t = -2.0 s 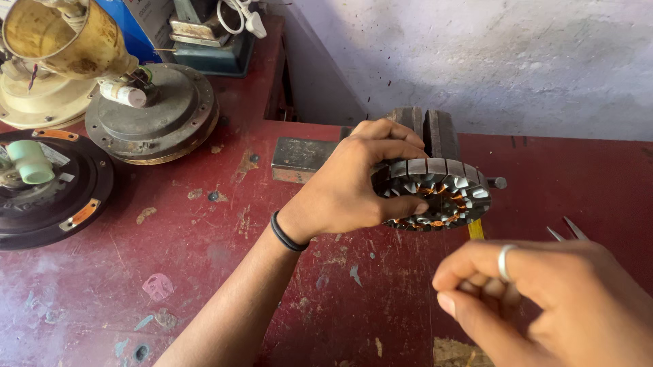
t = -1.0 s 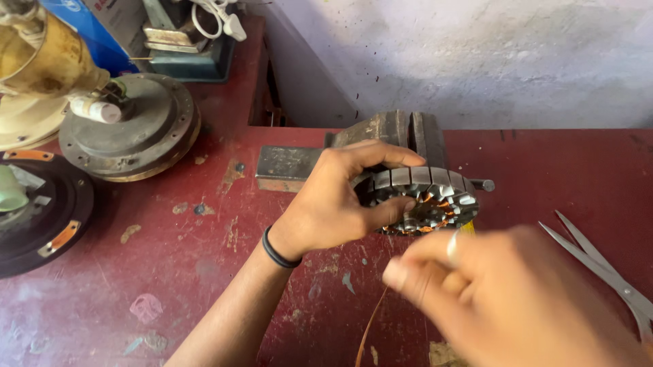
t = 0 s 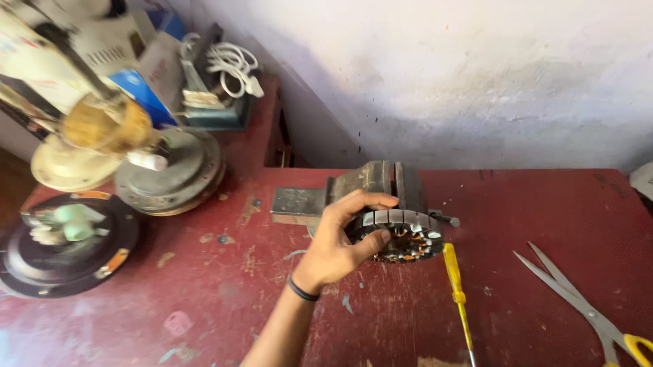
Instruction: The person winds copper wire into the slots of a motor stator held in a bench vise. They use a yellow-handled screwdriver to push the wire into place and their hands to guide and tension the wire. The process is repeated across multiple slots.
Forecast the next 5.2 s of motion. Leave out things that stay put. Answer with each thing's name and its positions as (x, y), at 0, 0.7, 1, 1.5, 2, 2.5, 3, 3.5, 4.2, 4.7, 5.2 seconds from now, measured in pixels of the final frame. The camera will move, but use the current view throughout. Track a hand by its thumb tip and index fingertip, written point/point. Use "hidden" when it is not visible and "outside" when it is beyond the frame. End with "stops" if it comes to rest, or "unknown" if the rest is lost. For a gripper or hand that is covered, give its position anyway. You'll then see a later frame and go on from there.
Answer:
yellow-handled screwdriver: (459, 298) (459, 286) (613, 285) (480, 209) (551, 261) (457, 297) (460, 352) stops
thin copper wire: hidden hidden hidden hidden hidden hidden hidden (373, 250) (379, 279) (382, 181) (383, 182)
left hand: (387, 237)/(395, 203) (372, 213)/(369, 189) (374, 216)/(371, 193) (370, 217)/(369, 195) (366, 216)/(358, 188) (333, 313)/(357, 311) outside (309, 336)/(333, 289) (395, 228)/(398, 212) (377, 192)/(369, 197) (379, 188)/(381, 199)
right hand: outside (454, 322)/(457, 319) (496, 297)/(494, 282) (411, 217)/(414, 213) (444, 236)/(444, 228) (437, 328)/(448, 333) (410, 237)/(404, 251) (379, 247)/(379, 246) (385, 289)/(385, 287) (397, 164)/(398, 156) (394, 160)/(396, 160)

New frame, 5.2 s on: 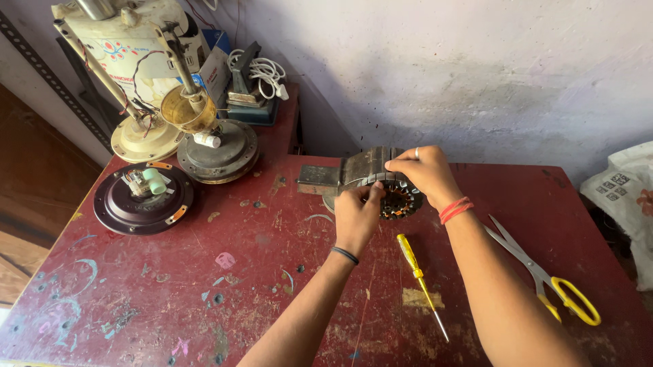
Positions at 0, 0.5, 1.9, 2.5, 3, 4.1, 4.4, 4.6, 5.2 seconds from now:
thin copper wire: (382, 180) (374, 252) (398, 218) (398, 231) (389, 247) hidden hidden (348, 308) hidden
left hand: (378, 182)/(380, 192) (383, 188)/(392, 202) (405, 218)/(408, 220) (400, 235)/(405, 231) (376, 263)/(388, 256) outside (355, 221)/(363, 218) (373, 198)/(383, 200) (367, 284)/(379, 282)
right hand: (390, 167)/(392, 168) (390, 168)/(392, 172) (376, 187)/(382, 162) (384, 197)/(391, 166) (391, 198)/(397, 174) (386, 205)/(382, 204) (363, 291)/(355, 290) (352, 346)/(343, 345) (392, 253)/(390, 247)

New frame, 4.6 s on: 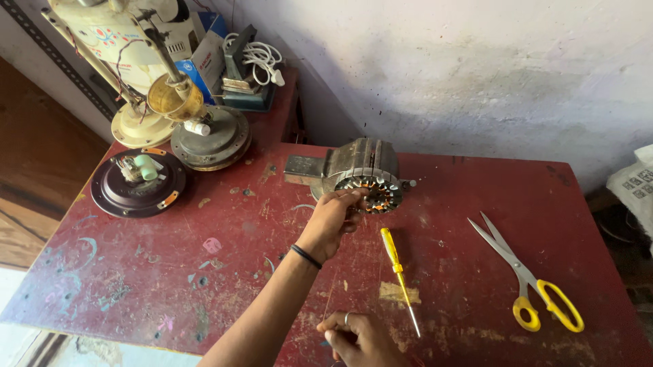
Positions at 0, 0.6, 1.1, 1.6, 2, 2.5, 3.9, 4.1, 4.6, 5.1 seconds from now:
thin copper wire: (330, 298) hidden hidden hidden (359, 212) (376, 252) (334, 231) (342, 231) (367, 230) (345, 253)
left hand: (356, 192)/(368, 194) (347, 276)/(360, 275) (273, 147)/(278, 146) (284, 187)/(284, 185) (291, 192)/(286, 181) (291, 194)/(286, 181) (319, 157)/(323, 136) (343, 191)/(369, 179) (364, 201)/(367, 193) (360, 182)/(357, 185)
right hand: (330, 334)/(323, 333) (364, 247)/(364, 241) outside/(154, 362) (232, 334)/(228, 322) (358, 211)/(366, 208) (372, 203)/(371, 202) (335, 233)/(332, 235) (341, 233)/(340, 235) (370, 201)/(369, 198) (373, 164)/(375, 164)

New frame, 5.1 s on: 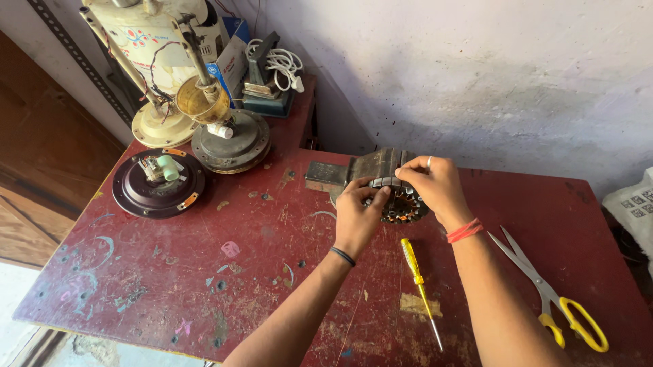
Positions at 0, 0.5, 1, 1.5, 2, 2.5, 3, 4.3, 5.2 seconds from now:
thin copper wire: (369, 260) (384, 236) (399, 219) (391, 243) (385, 259) (392, 265) (392, 269) (390, 227) (353, 318)
left hand: (387, 189)/(383, 192) (400, 211)/(391, 205) (397, 220)/(402, 220) (385, 252)/(390, 248) (374, 269)/(382, 263) (372, 277)/(388, 269) (375, 300)/(395, 285) (341, 329)/(355, 320) (374, 238)/(385, 218)
right hand: (400, 172)/(401, 172) (408, 174)/(399, 174) (405, 174)/(401, 176) (402, 190)/(399, 184) (392, 200)/(398, 185) (391, 198)/(397, 182) (397, 200)/(404, 183) (400, 215)/(396, 213) (353, 299)/(350, 297)

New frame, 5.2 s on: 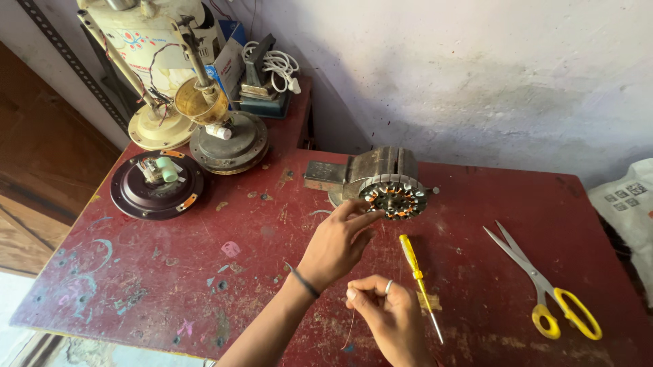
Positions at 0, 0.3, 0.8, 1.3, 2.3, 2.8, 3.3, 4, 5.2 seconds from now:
thin copper wire: (353, 311) (382, 262) (368, 263) (369, 265) (387, 227) (385, 247) (389, 248) hidden hidden
left hand: (372, 232)/(383, 212) (385, 212)/(382, 210) (384, 189)/(392, 200) (384, 188)/(393, 199) (386, 231)/(386, 227) (376, 264)/(385, 256) (366, 288)/(379, 284) (348, 312)/(363, 310) (338, 334)/(360, 325)
right hand: (353, 293)/(349, 291) (387, 261)/(382, 257) (402, 165)/(403, 165) (388, 169)/(389, 165) (400, 173)/(397, 175) (408, 169)/(407, 165) (400, 213)/(396, 215) (387, 236)/(384, 233) (384, 222)/(379, 218)

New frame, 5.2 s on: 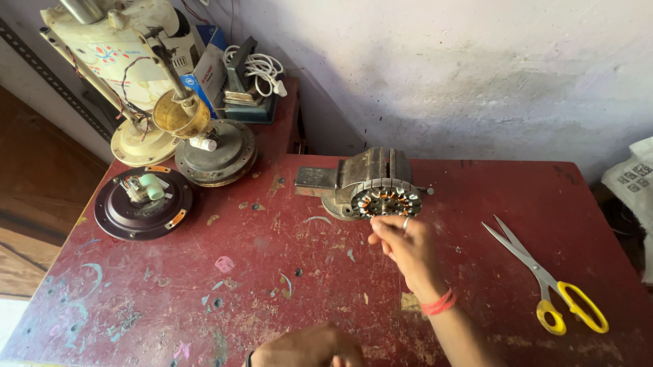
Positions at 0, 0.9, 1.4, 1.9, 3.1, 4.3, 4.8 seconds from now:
thin copper wire: hidden (389, 264) (364, 266) (363, 276) (381, 238) hidden (355, 314)
left hand: (335, 345)/(357, 334) (374, 222)/(378, 212) (374, 191)/(375, 200) (375, 189)/(379, 199) (374, 247)/(382, 243) (348, 310)/(357, 305) (331, 267)/(333, 225)
right hand: (375, 225)/(371, 221) (391, 230)/(383, 232) (389, 169)/(392, 167) (388, 170)/(393, 171) (384, 174)/(395, 182) (402, 239)/(403, 241) (415, 300)/(414, 298)

